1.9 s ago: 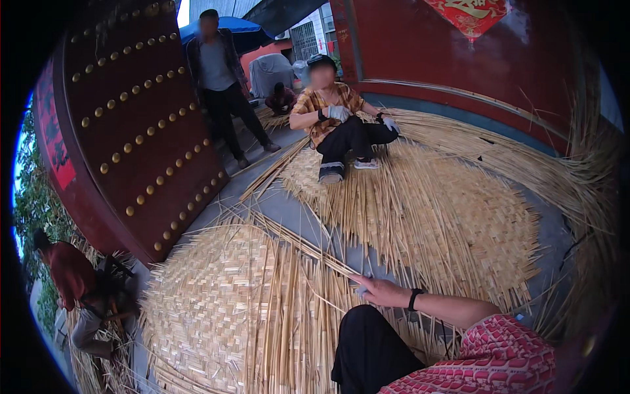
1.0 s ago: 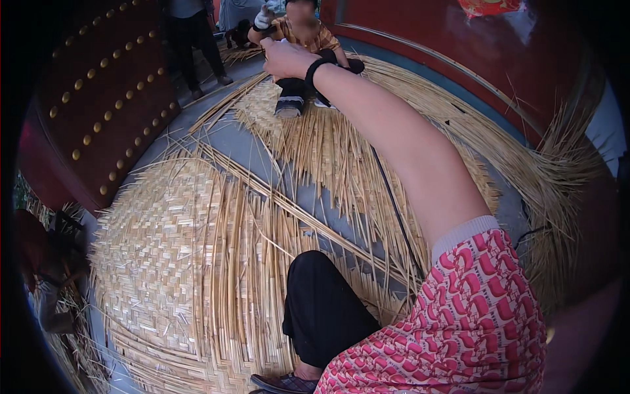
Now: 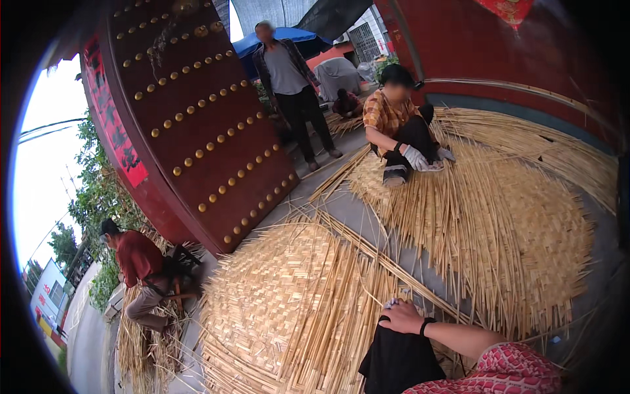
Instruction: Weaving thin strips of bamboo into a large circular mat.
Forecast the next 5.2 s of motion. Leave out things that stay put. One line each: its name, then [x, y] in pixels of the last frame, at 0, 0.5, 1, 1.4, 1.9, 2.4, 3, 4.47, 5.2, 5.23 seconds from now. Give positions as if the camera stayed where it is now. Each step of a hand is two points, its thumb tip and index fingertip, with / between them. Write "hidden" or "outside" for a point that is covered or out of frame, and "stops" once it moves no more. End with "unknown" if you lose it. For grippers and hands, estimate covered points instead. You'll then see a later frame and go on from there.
left hand: outside/[282, 393] outside outside outside outside outside outside outside [235, 384]/[237, 384] [232, 384]/[235, 383]
right hand: [382, 324]/[385, 315] [375, 327]/[377, 318] [371, 326]/[367, 316] [375, 323]/[365, 313] [398, 324]/[392, 311] [454, 345]/[456, 331] [456, 347]/[458, 337] [455, 386]/[455, 378] outside outside

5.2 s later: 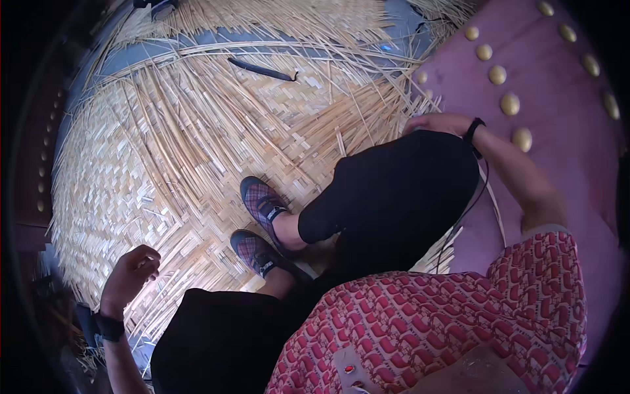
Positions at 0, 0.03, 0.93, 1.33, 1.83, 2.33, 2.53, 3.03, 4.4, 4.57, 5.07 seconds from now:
thin bamboo strip: hidden hidden hidden [249, 186] [149, 214] [208, 205] stops
long flat bamboo strips: hidden hidden hidden hidden hidden hidden hidden hidden [219, 206] [214, 221] [288, 208]
left hand: [156, 263]/[158, 261] [153, 265]/[154, 261] [224, 201]/[237, 197] [180, 134]/[215, 118] [81, 282]/[79, 268] [187, 280]/[193, 272] [216, 266]/[223, 260] [204, 268]/[205, 262] unknown
right hand: [414, 135]/[406, 139] [412, 141]/[402, 143] [368, 207]/[351, 196] [374, 195]/[362, 184] [385, 167]/[377, 159] [357, 145]/[357, 146] [338, 138]/[345, 128] [388, 143]/[385, 133] [308, 155]/[300, 132] [304, 161]/[294, 147] [444, 81]/[436, 78]

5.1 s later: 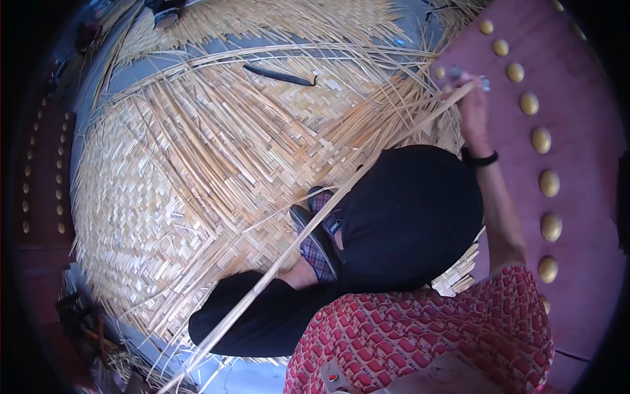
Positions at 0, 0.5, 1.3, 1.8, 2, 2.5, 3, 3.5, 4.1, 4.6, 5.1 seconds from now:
long flat bamboo strips: [320, 217] [271, 186] [280, 193] [280, 193] [280, 193] [280, 193] [280, 193] hidden hidden hidden hidden
left hand: [141, 389]/[134, 386] [115, 332]/[120, 321] [191, 272]/[194, 263] [234, 191]/[234, 195] [233, 183]/[234, 190] [233, 177]/[235, 182] [248, 191]/[238, 191] [248, 187]/[247, 189] [253, 194]/[250, 198] [246, 186]/[242, 191] [298, 239]/[292, 225]
right hand: [458, 83]/[450, 79] [474, 26]/[462, 13] [360, 172]/[345, 169] [371, 178]/[358, 172] [387, 175]/[375, 170] [386, 170]/[375, 165] [388, 169]/[378, 165] [389, 160]/[379, 157] [382, 128]/[375, 126] [412, 130]/[402, 125] [524, 22]/[511, 11]

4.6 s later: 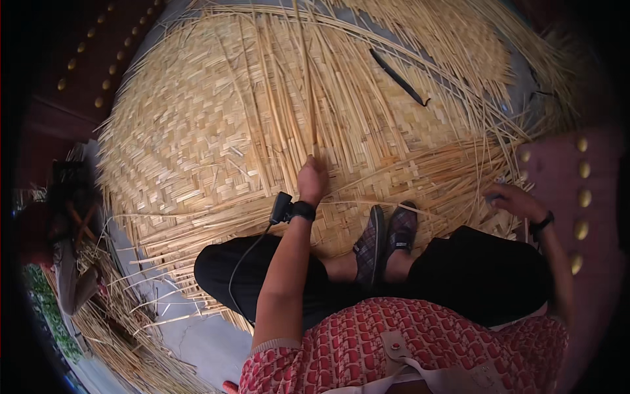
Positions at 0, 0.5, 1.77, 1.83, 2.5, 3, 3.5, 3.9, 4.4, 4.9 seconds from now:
small bunch of curved bamboo strips: hidden hidden [392, 119] [396, 116] [482, 83] [375, 140] [376, 125] [455, 82] [451, 96] [433, 157]
left hand: [322, 164]/[315, 166] [346, 240]/[348, 225] [336, 260]/[342, 251] [335, 259]/[341, 250] [331, 261]/[331, 253] [336, 261]/[336, 251] [336, 256]/[334, 247] [337, 256]/[336, 247] [336, 256]/[334, 248] [356, 228]/[351, 217]
right hand: [494, 205]/[488, 195] [617, 183]/[613, 166] [407, 144]/[409, 144] [405, 146]/[406, 145] [522, 14]/[522, 12] [399, 147]/[402, 142] [394, 147]/[396, 145] [449, 64]/[451, 63] [443, 93]/[447, 84] [434, 199]/[435, 198]

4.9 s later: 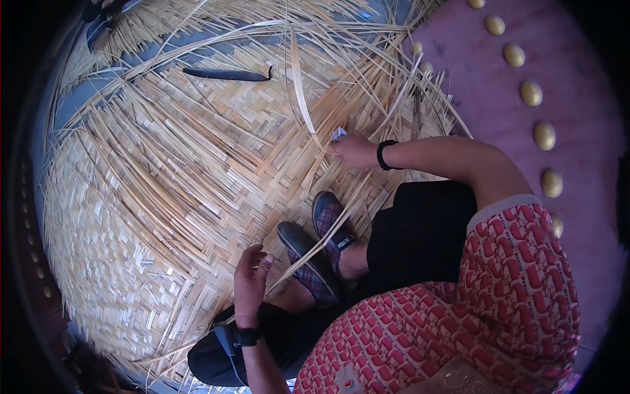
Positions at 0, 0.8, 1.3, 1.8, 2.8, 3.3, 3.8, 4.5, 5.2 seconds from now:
small bunch of curved bamboo strips: [307, 118] [334, 109] [324, 125] [308, 139] hidden hidden [85, 224] [311, 202] [311, 202]
left hand: [271, 258]/[262, 247] [327, 191]/[322, 178] [346, 180]/[341, 178] [320, 319]/[311, 295] unknown
right hand: [337, 158]/[338, 155] [342, 172]/[335, 169] [334, 248]/[339, 234] [370, 226]/[326, 198] unknown

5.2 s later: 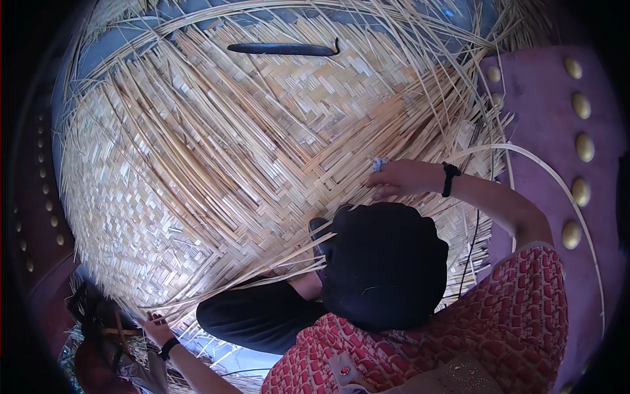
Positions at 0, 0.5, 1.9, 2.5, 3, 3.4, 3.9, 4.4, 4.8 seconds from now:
bundle of long bamboo strips: [266, 6] [266, 6] outside [375, 77] [259, 229] [311, 210] [321, 191] [333, 183] [330, 179]
left hand: [134, 317]/[143, 309] [189, 154]/[190, 148] [195, 134]/[179, 130] [230, 129]/[283, 85] [131, 313]/[113, 256] [180, 316]/[180, 311] outside [261, 193]/[260, 183] [275, 182]/[273, 166]
right hand: [381, 195]/[375, 187] [324, 91]/[323, 87] outside [399, 111]/[393, 94] [378, 152]/[365, 146] [390, 143]/[368, 141] [389, 156]/[368, 150] [393, 155]/[371, 147] [394, 151]/[373, 137]

